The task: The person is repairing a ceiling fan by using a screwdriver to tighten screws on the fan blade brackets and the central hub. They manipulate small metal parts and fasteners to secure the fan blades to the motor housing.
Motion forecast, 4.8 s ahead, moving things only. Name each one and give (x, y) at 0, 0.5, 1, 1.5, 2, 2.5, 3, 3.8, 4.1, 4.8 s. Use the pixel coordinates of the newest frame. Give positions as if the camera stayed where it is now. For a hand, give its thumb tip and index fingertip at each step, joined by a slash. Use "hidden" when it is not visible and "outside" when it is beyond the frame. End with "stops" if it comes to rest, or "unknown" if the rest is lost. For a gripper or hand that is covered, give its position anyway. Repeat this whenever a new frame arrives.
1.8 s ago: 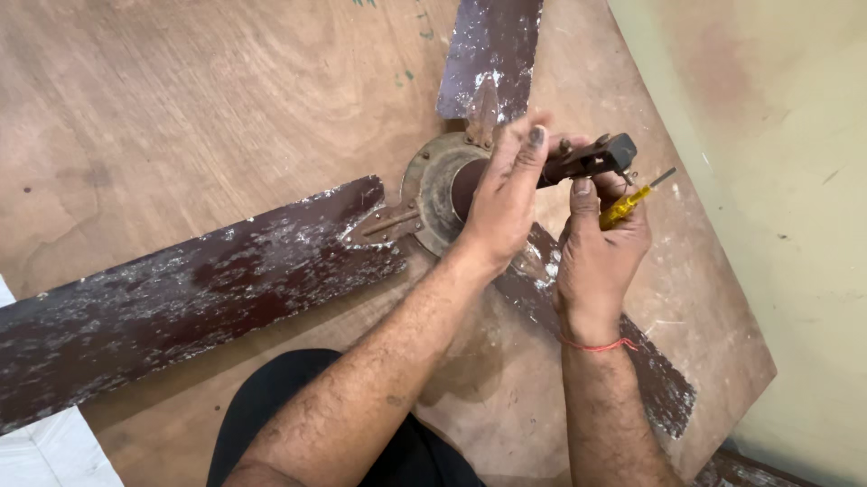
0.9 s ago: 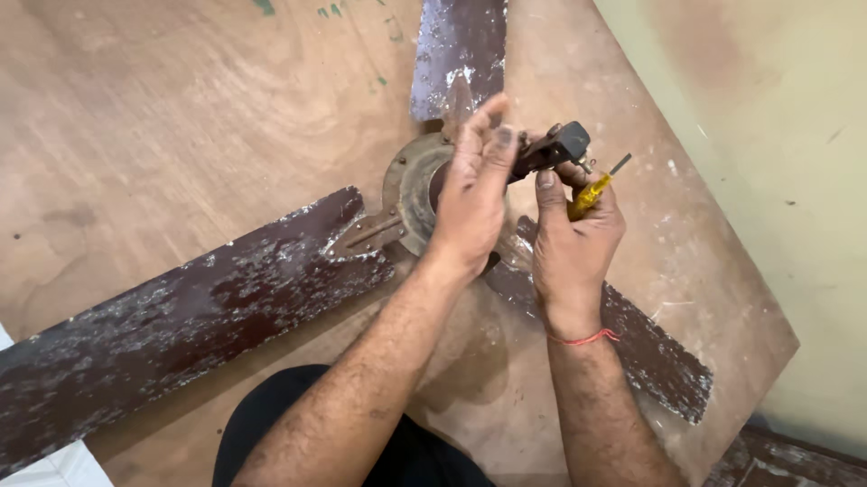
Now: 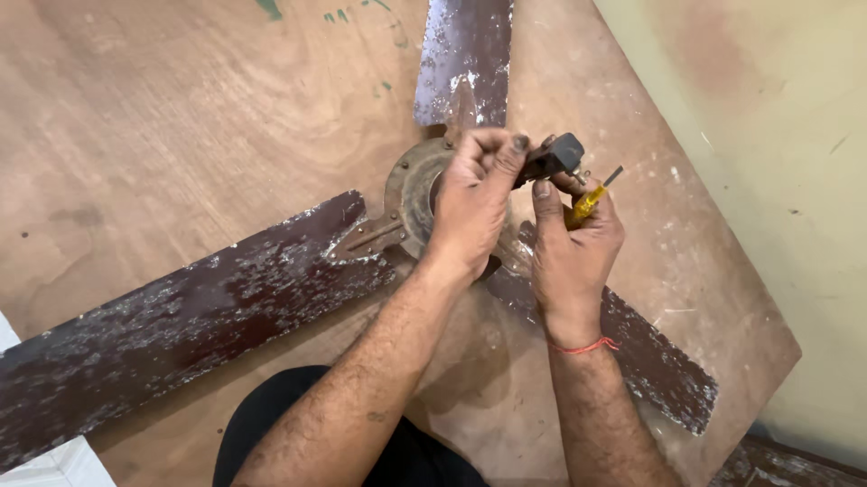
metal shackle clamp with rubber roller: (554, 157) (559, 157) (560, 156) (558, 155) (562, 153) (565, 153) (566, 143) (569, 146) (568, 145) (554, 144)
left hand: (515, 135)/(522, 134) (520, 145)/(530, 143) (518, 145)/(537, 136) (510, 144)/(536, 131) (509, 146)/(527, 123) (496, 134)/(504, 125) (487, 133)/(492, 122) (532, 153)/(541, 140) (527, 149)/(537, 139) (510, 135)/(518, 135)
right hand: (541, 185)/(548, 173) (545, 183)/(556, 173) (545, 180)/(552, 163) (545, 182)/(550, 168) (546, 180)/(551, 162) (546, 181)/(555, 163) (548, 176)/(554, 158) stops

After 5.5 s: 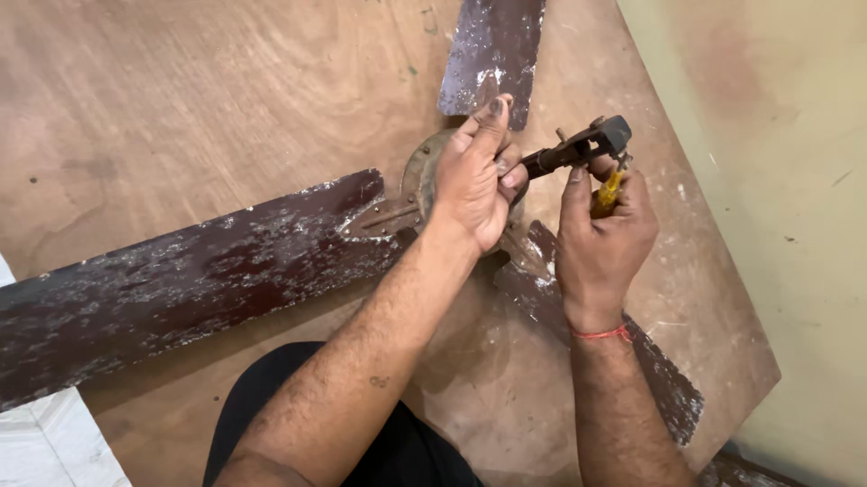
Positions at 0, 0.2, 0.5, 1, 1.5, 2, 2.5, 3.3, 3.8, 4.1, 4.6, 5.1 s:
yellow screwdriver: (610, 189) (613, 188) (619, 183) (636, 192) (644, 196) (648, 200) (677, 195) (582, 423) (594, 480) (583, 464) (590, 472) outside
metal shackle clamp with rubber roller: (597, 142) (602, 140) (599, 137) (598, 140) (599, 139) (607, 145) (631, 144) (497, 361) (454, 387) stops
long metal bolt: (565, 139) (569, 142) (575, 149) (585, 159) (594, 169) (660, 166) (700, 153) hidden hidden hidden (549, 469) (549, 469)
small metal nut: (503, 99) (501, 103) (508, 107) (546, 120) hidden hidden hidden hidden hidden hidden hidden hidden
left hand: (497, 103)/(504, 104) (495, 112)/(501, 115) (500, 110)/(509, 114) (535, 125)/(537, 112) (546, 129)/(552, 119) (549, 135)/(554, 126) (549, 137)/(552, 124) (596, 262)/(591, 237) (495, 353)/(495, 350) (495, 400)/(496, 399) (490, 412)/(493, 403) (495, 387)/(503, 376)
right hand: (580, 168)/(589, 163) (585, 169)/(593, 161) (592, 170)/(588, 163) (599, 179)/(603, 175) (616, 179)/(606, 176) (670, 173)/(640, 161) (709, 145)/(671, 150) (520, 366)/(507, 365) (514, 418)/(508, 415) (506, 412)/(508, 407) (518, 431)/(539, 416) (534, 481)/(543, 458)

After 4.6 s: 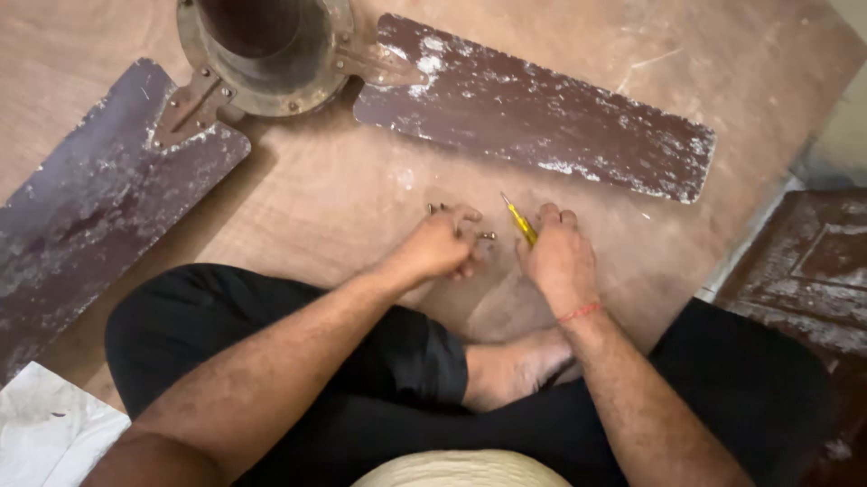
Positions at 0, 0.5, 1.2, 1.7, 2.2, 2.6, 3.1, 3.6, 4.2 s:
left hand: (474, 233)/(481, 225) (450, 200)/(461, 187) (452, 201)/(464, 198) (450, 198)/(458, 189) (460, 202)/(461, 192) (461, 204)/(472, 202) (462, 209)/(474, 208) (429, 174)/(426, 184) (440, 197)/(442, 197)
right hand: (522, 242)/(543, 217) (532, 279)/(538, 252) (495, 239)/(496, 230) (499, 233)/(484, 226) (476, 256)/(478, 248) (489, 233)/(492, 227) (486, 229)/(481, 213) (453, 271)/(452, 228) (462, 254)/(463, 216)

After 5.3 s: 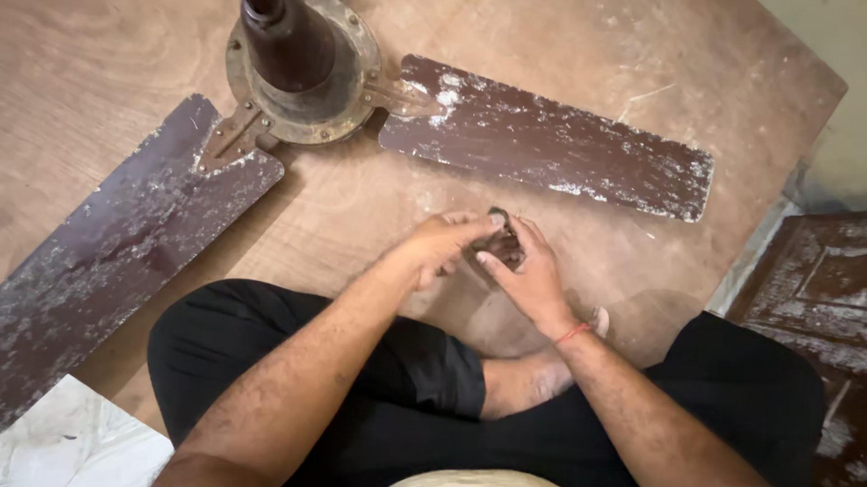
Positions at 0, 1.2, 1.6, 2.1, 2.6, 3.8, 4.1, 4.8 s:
metal shackle clamp with rubber roller: (499, 241) outside outside outside outside stops
left hand: (495, 222)/(492, 234) outside outside outside outside outside outside outside
right hand: (482, 258)/(500, 215) outside outside outside outside outside outside outside

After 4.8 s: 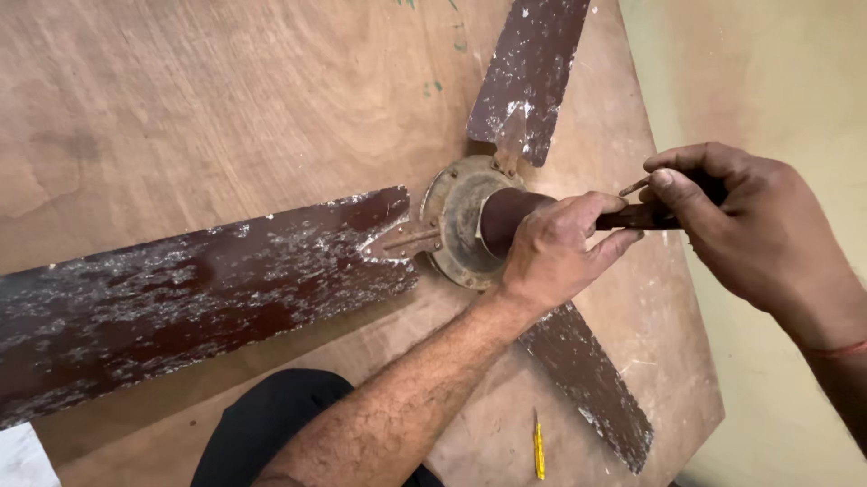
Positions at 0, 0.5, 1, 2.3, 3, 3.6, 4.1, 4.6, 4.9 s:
metal shackle clamp with rubber roller: (657, 214) (657, 214) (657, 214) (657, 201) (679, 193) (699, 209) (689, 202) (688, 214) (685, 214)
long metal bolt: (637, 185) (633, 195) (636, 194) (647, 221) (670, 231) (679, 245) (650, 229) (644, 236) (652, 244)
left hand: (634, 237)/(616, 207) (638, 234)/(617, 200) (639, 237)/(616, 209) (637, 216)/(622, 188) (639, 221)/(628, 193) (650, 213)/(645, 190) (642, 203)/(641, 189) (643, 217)/(641, 199) (637, 218)/(640, 200)
right hand: (667, 175)/(658, 168) (657, 171)/(655, 159) (634, 169)/(628, 159) (661, 241)/(645, 226) (674, 249)/(676, 238) (678, 262)/(691, 252) (656, 252)/(648, 238) (652, 256)/(637, 239) (654, 256)/(653, 232)

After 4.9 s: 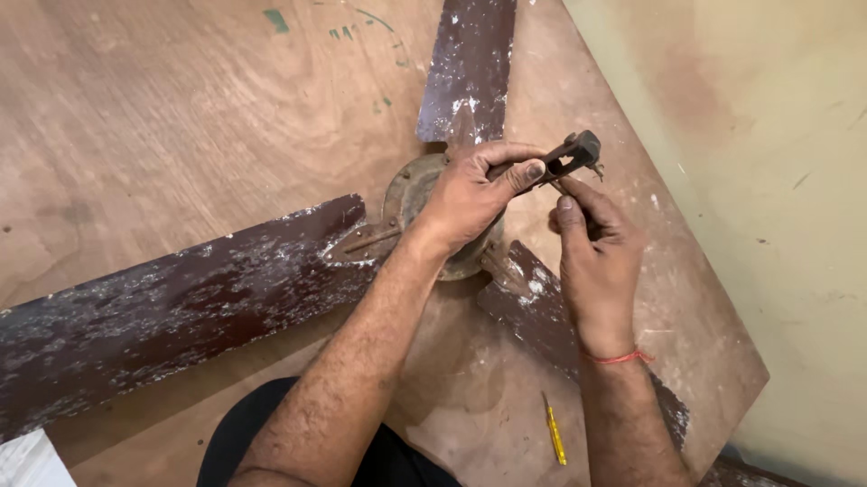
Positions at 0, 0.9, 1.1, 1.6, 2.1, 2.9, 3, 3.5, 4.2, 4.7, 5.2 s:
metal shackle clamp with rubber roller: (572, 154) (571, 153) (558, 139) (557, 149) (556, 157) (557, 148) (554, 147) (546, 141) (547, 149) (591, 175) (580, 193)
long metal bolt: (561, 191) (562, 190) (582, 185) hidden hidden hidden hidden hidden hidden hidden hidden
left hand: (538, 169)/(546, 155) (532, 157)/(536, 159) (519, 147)/(529, 145) (521, 155)/(535, 150) (519, 165)/(528, 158) (515, 155)/(522, 166) (514, 152)/(521, 165) (509, 154)/(519, 159) (514, 180)/(530, 164) (534, 191)/(539, 170) (539, 209)/(537, 183)
right hand: (563, 201)/(562, 181) (568, 204)/(557, 200) (584, 194)/(567, 185) (536, 199)/(561, 161) (543, 196)/(563, 173) (542, 188)/(561, 166) (537, 185)/(556, 166) (535, 181)/(553, 159) (542, 195)/(553, 164) (603, 185)/(613, 146) (600, 193)/(608, 178)

